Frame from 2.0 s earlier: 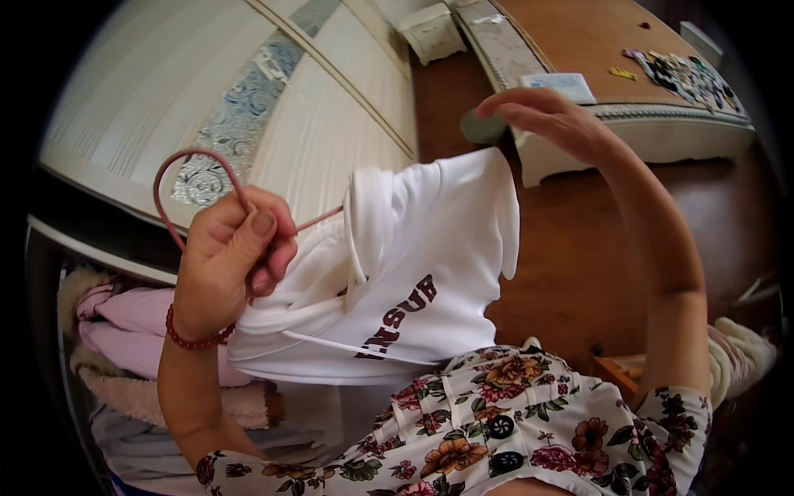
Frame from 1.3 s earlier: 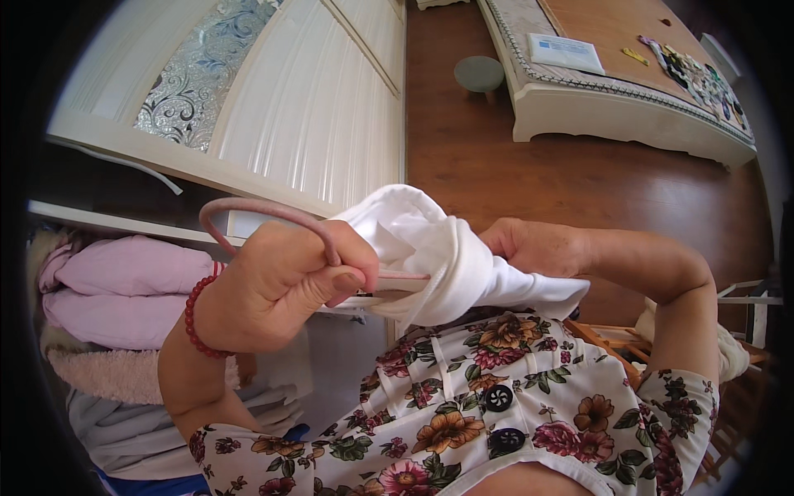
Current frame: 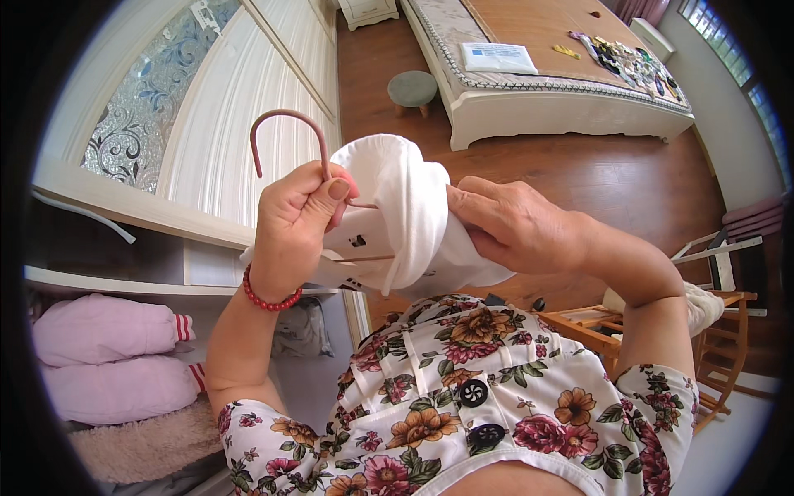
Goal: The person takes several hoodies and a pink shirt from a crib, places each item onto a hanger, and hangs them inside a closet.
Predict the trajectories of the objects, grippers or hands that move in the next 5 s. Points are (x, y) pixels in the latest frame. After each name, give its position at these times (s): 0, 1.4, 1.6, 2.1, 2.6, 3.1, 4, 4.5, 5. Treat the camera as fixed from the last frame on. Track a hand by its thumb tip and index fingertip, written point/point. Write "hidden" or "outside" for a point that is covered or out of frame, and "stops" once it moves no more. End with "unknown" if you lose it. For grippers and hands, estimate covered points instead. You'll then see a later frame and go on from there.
white hoodie with dark lettering: (403, 229) (450, 223) (453, 224) (434, 279) (417, 283) (416, 249) (408, 234) (399, 233) (423, 241)
dusty pink hanger: (330, 198) (459, 136) (493, 161) (511, 225) (471, 233) (484, 200) (547, 181) (539, 203) (517, 200)
left hand: (343, 178)/(352, 192) (373, 200)/(363, 183) (317, 162)/(319, 154) (365, 256)/(364, 287) (342, 284)/(340, 287) (317, 249)/(314, 239) (287, 179)/(290, 175) (265, 161)/(266, 165) (309, 169)/(311, 178)
right hand: (470, 228)/(445, 199) (527, 218)/(518, 205) (557, 231)/(547, 223) (569, 256)/(557, 253) (549, 256)/(536, 256) (554, 243)/(543, 241) (588, 244)/(583, 242) (586, 254)/(576, 252) (570, 253)/(562, 251)

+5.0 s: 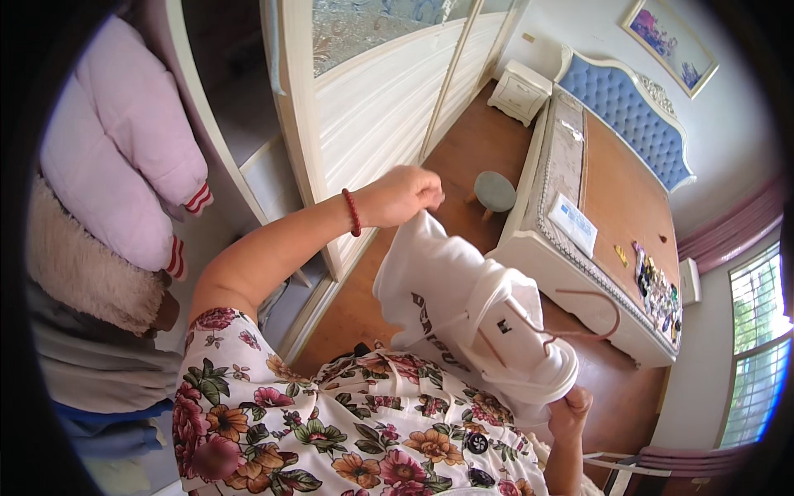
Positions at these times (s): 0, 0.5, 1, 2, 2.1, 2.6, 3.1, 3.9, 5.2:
white hoodie with dark lettering: (469, 316) (485, 321) (492, 320) (512, 296) (512, 287) (477, 258) (417, 273) (327, 304) (126, 266)
dusty pink hanger: (551, 336) (543, 315) (543, 288) (591, 230) (600, 221) (518, 202) (491, 189) (380, 187) hidden
left hand: (441, 200)/(432, 205) (452, 248)/(447, 228) (495, 242)/(480, 226) (503, 197)/(511, 188) (500, 169)/(512, 156) (428, 88)/(433, 69) (373, 191)/(387, 175) (219, 276)/(221, 254) (74, 262)/(96, 221)
right hand: (547, 393)/(544, 388) (543, 378)/(541, 371) (552, 363)/(550, 352) (617, 300)/(612, 285) (624, 288)/(620, 270) (644, 256)/(642, 248) (534, 258)/(539, 248) (488, 224)/(486, 224) unknown

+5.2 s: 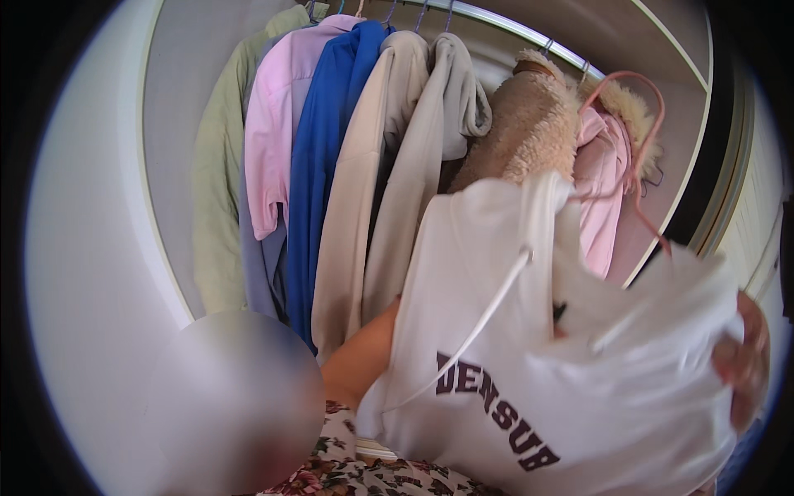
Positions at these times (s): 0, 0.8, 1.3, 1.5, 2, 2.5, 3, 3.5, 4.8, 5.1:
white hoodie with dark lettering: (546, 366) (566, 242) (539, 196) (522, 189) (515, 195) (485, 203) (466, 275) (393, 218) hidden hidden
dusty pink hanger: (630, 180) (521, 50) outside outside (512, 7) hidden hidden hidden hidden hidden
left hand: (432, 252)/(467, 263) (497, 245)/(488, 206) (472, 157)/(474, 151) (456, 147)/(456, 142) (449, 127)/(444, 124) (439, 125)/(443, 119) (435, 299)/(426, 255) (386, 335)/(386, 333) (422, 475)/(422, 477) outside
right hand: (721, 341)/(697, 274) (568, 55)/(567, 63) (542, 20)/(534, 21) (523, 21)/(514, 21) (539, 44)/(530, 42) (502, 45)/(496, 49) (423, 261)/(418, 260) (388, 399)/(397, 387) outside outside

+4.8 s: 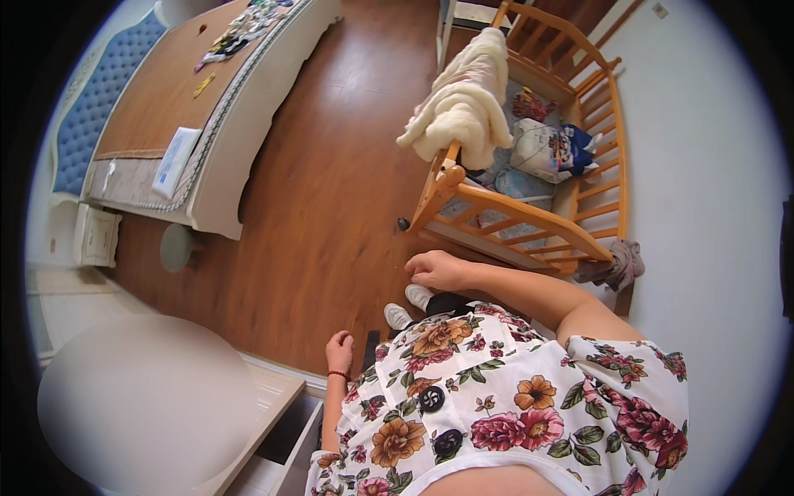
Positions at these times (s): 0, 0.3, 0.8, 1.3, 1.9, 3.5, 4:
cream fur-trimmed coat: (462, 102) (462, 102) (462, 102) (471, 112) (466, 118) (495, 134) (520, 112)
purple hanger: hidden hidden hidden hidden hidden (492, 175) (557, 117)
left hand: (350, 335)/(349, 331) (354, 308)/(354, 305) (347, 244)/(346, 235) (424, 207)/(449, 187) (428, 189)/(440, 180) (416, 205)/(434, 201) (413, 205)/(428, 191)
right hand: (416, 280)/(411, 270) (451, 230)/(444, 228) (476, 191)/(470, 192) (473, 199)/(457, 203) (447, 204)/(438, 204) (491, 208)/(481, 204) (524, 192)/(525, 166)

